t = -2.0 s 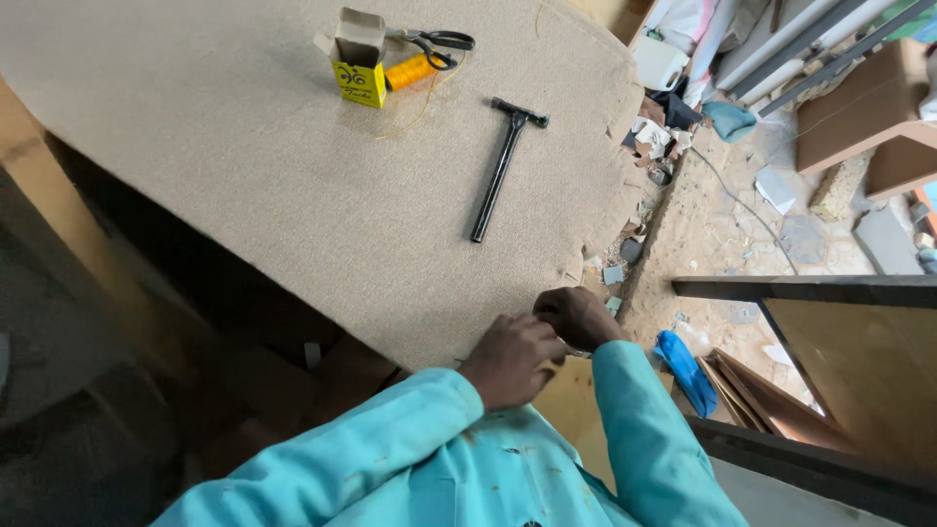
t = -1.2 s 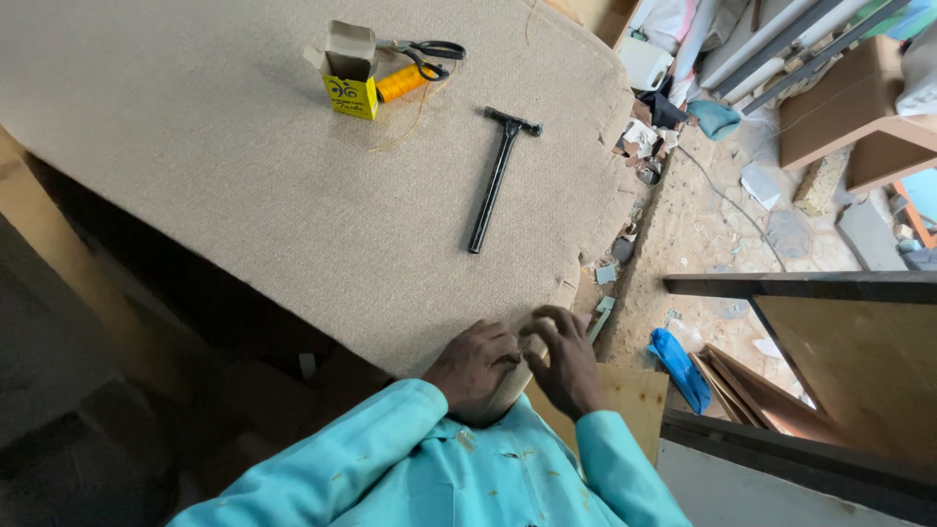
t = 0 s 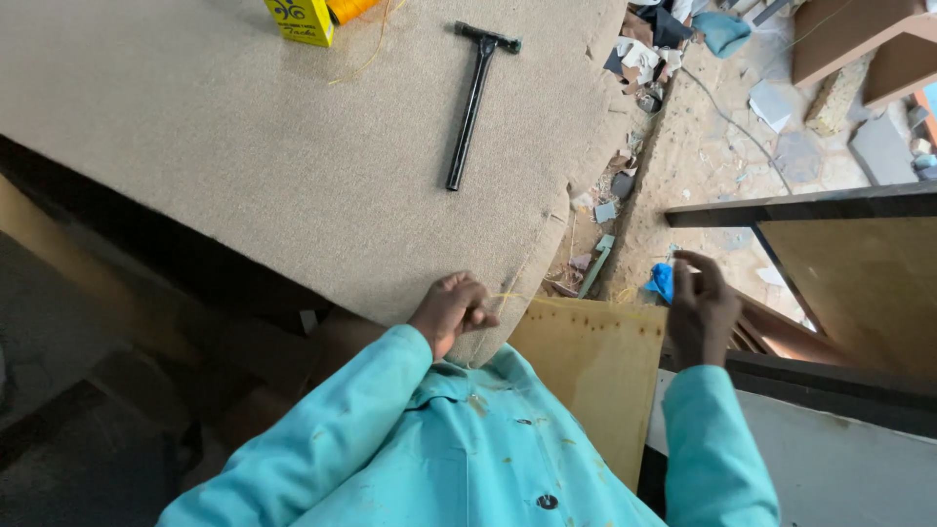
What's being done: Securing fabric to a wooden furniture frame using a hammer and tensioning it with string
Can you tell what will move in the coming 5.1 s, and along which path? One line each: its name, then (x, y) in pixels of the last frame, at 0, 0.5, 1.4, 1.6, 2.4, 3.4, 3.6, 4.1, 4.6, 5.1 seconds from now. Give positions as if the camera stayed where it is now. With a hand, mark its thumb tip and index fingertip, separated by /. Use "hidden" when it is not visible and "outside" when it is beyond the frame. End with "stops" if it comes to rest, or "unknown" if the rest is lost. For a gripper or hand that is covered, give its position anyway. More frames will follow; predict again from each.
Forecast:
curved metal needle: (663, 259) (526, 277) (520, 270) (523, 273) (521, 275) (530, 266) (519, 273) (504, 322) (570, 288) (637, 253)
yellow thread strand: (564, 299) (530, 309) (541, 319) (537, 296) (530, 304) (549, 277) (544, 279) (528, 285) (638, 300) (569, 318)
left hand: (488, 291)/(475, 293) (514, 320)/(507, 321) (559, 389)/(539, 378) (540, 349)/(530, 339) (498, 291)/(499, 290) (504, 316)/(500, 293) (504, 308)/(503, 295) (508, 316)/(496, 320) (557, 338)/(534, 333) (487, 310)/(475, 314)
right hand: (680, 263)/(675, 256) (539, 265)/(537, 264) (534, 265)/(531, 267) (528, 267)/(540, 262) (526, 282)/(527, 277) (542, 259)/(538, 262) (530, 265)/(529, 268) (500, 326)/(497, 323) (778, 218)/(754, 221) (661, 263)/(650, 251)

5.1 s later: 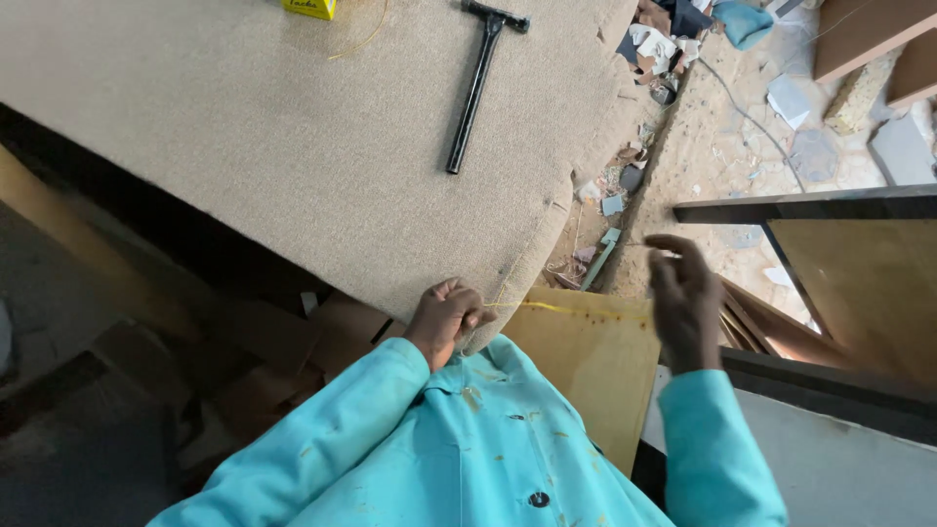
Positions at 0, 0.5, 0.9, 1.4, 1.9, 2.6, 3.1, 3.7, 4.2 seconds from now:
curved metal needle: (637, 244) (520, 276) (515, 273) (515, 271) (512, 272) (512, 264) (505, 271) (511, 269) (494, 273)
yellow thread strand: (564, 309) (513, 317) (515, 318) (513, 315) (519, 306) (525, 291) (517, 295) (508, 315) (493, 309)
left hand: (481, 298)/(468, 302) (477, 313)/(458, 314) (484, 317)/(460, 319) (483, 319)/(463, 322) (503, 317)/(481, 336) (496, 279)/(492, 311) (499, 308)/(488, 322) (488, 295)/(494, 290) (491, 303)/(490, 287)
right hand: (661, 256)/(650, 242) (537, 269)/(534, 267) (534, 265)/(531, 263) (534, 265)/(530, 262) (523, 260)/(522, 263) (520, 265)/(527, 257) (519, 265)/(517, 262) (525, 267)/(527, 258) (506, 266)/(514, 268)

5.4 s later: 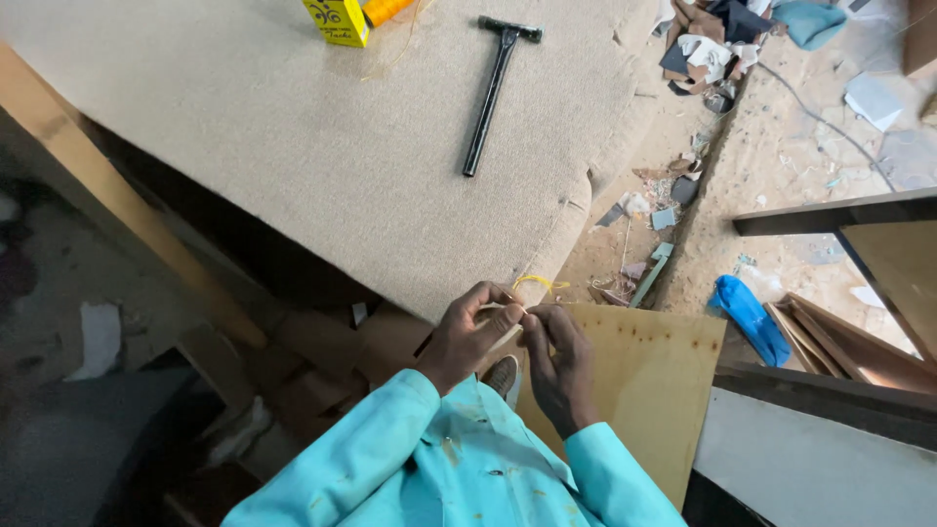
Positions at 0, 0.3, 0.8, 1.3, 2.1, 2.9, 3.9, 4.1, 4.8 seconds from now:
curved metal needle: (512, 307) (591, 274) (765, 346) (566, 302) (526, 274) (524, 262) (513, 263) (510, 264) (525, 262)
yellow thread strand: (536, 281) (510, 270) (614, 345) (501, 339) (500, 298) (506, 280) hidden hidden (517, 272)
left hand: (521, 313)/(521, 309) (548, 356)/(523, 344) (496, 263)/(472, 268) (492, 307)/(472, 301) (493, 319)/(476, 315) (500, 314)/(477, 315) (484, 303)/(461, 312) (489, 298)/(465, 308) (487, 287)/(489, 278)
right hand: (529, 316)/(522, 326) (622, 296)/(602, 309) (801, 378)/(778, 375) (575, 306)/(577, 300) (545, 280)/(550, 281) (552, 270)/(559, 273) (537, 261)/(550, 256) (533, 263)/(543, 260) (544, 272)/(550, 267)

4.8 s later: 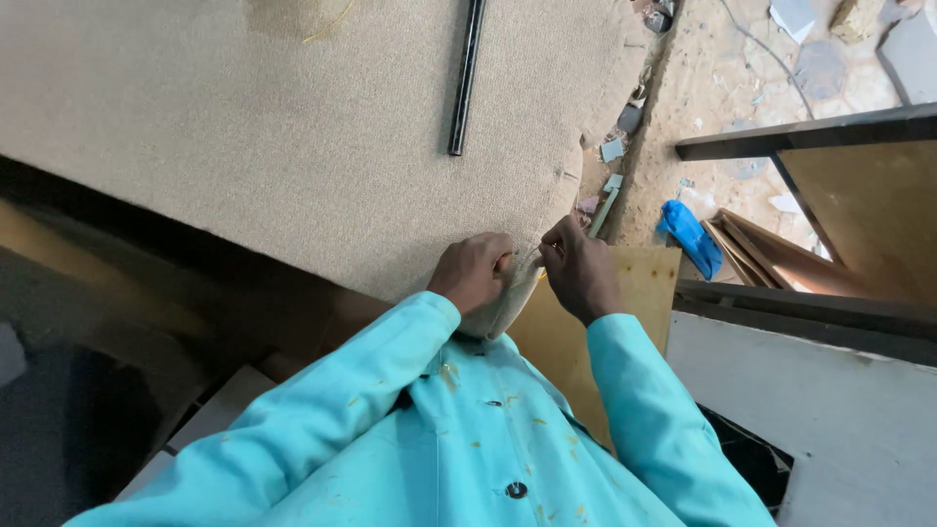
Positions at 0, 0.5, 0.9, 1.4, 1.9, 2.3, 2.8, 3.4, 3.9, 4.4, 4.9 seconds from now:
black metal hammer: (468, 62) (468, 62) (468, 62) (468, 62) (468, 62) (469, 36) (637, 104) (613, 155) (601, 153) (640, 128) (634, 82)
curved metal needle: (534, 253) (526, 260) (525, 256) (517, 276) (508, 297) stops
yellow thread strand: (540, 275) (538, 276) (536, 272) (527, 271) (518, 270) stops
left hand: (490, 277)/(494, 270) (493, 277)/(495, 269) (498, 269)/(499, 267) (496, 265)/(505, 261) (493, 244)/(476, 218) (480, 253)/(455, 197) (482, 260)/(455, 204) (487, 235)/(461, 197) (490, 230)/(476, 172) (524, 200)/(512, 129) (524, 198)/(512, 127)
right hand: (544, 253)/(549, 247) (540, 257)/(542, 252) (539, 251)/(544, 247) (530, 267)/(529, 266) (529, 233)/(545, 209) (442, 119)/(479, 90) (605, 157)/(591, 184) (605, 188)/(600, 220) (596, 194)/(587, 233) (617, 174)/(604, 208) (625, 119)/(610, 160)

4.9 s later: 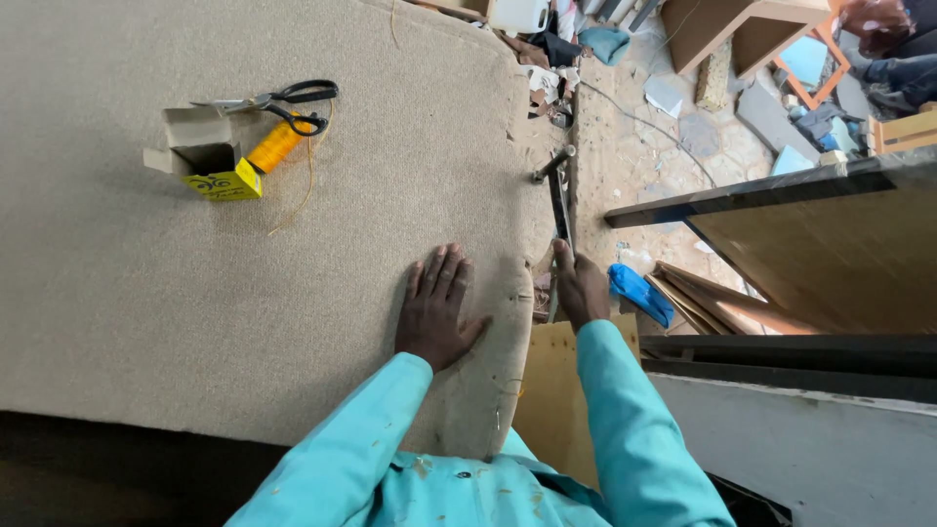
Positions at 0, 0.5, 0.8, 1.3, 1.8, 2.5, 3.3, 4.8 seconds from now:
black metal hammer: (558, 208) (588, 168) (576, 161) (539, 163) (571, 115) (561, 112) (531, 79) (520, 34)
right hand: (558, 241)/(554, 269) (572, 216)/(566, 240) (569, 216)/(567, 239) (539, 202)/(541, 223) (562, 175)/(555, 196) (555, 154)/(540, 177) (539, 112)/(530, 140) (508, 85)/(506, 112)

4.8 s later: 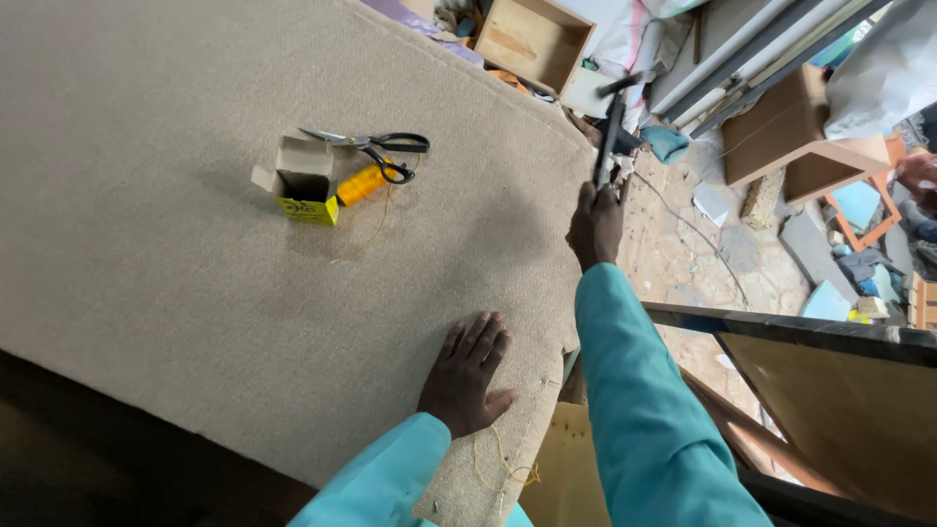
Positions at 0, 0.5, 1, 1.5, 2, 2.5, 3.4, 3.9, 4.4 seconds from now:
black metal hammer: (608, 142) (605, 122) (560, 160) (606, 293) (583, 211) (580, 152) (575, 179) (559, 172) (555, 158)
right hand: (586, 184)/(576, 206) (588, 165)/(580, 189) (559, 189)/(564, 212) (588, 354)/(584, 374) (573, 263)/(573, 286) (562, 202)/(565, 226) (560, 223)/(559, 250) (552, 210)/(553, 236) (550, 200)/(553, 223)

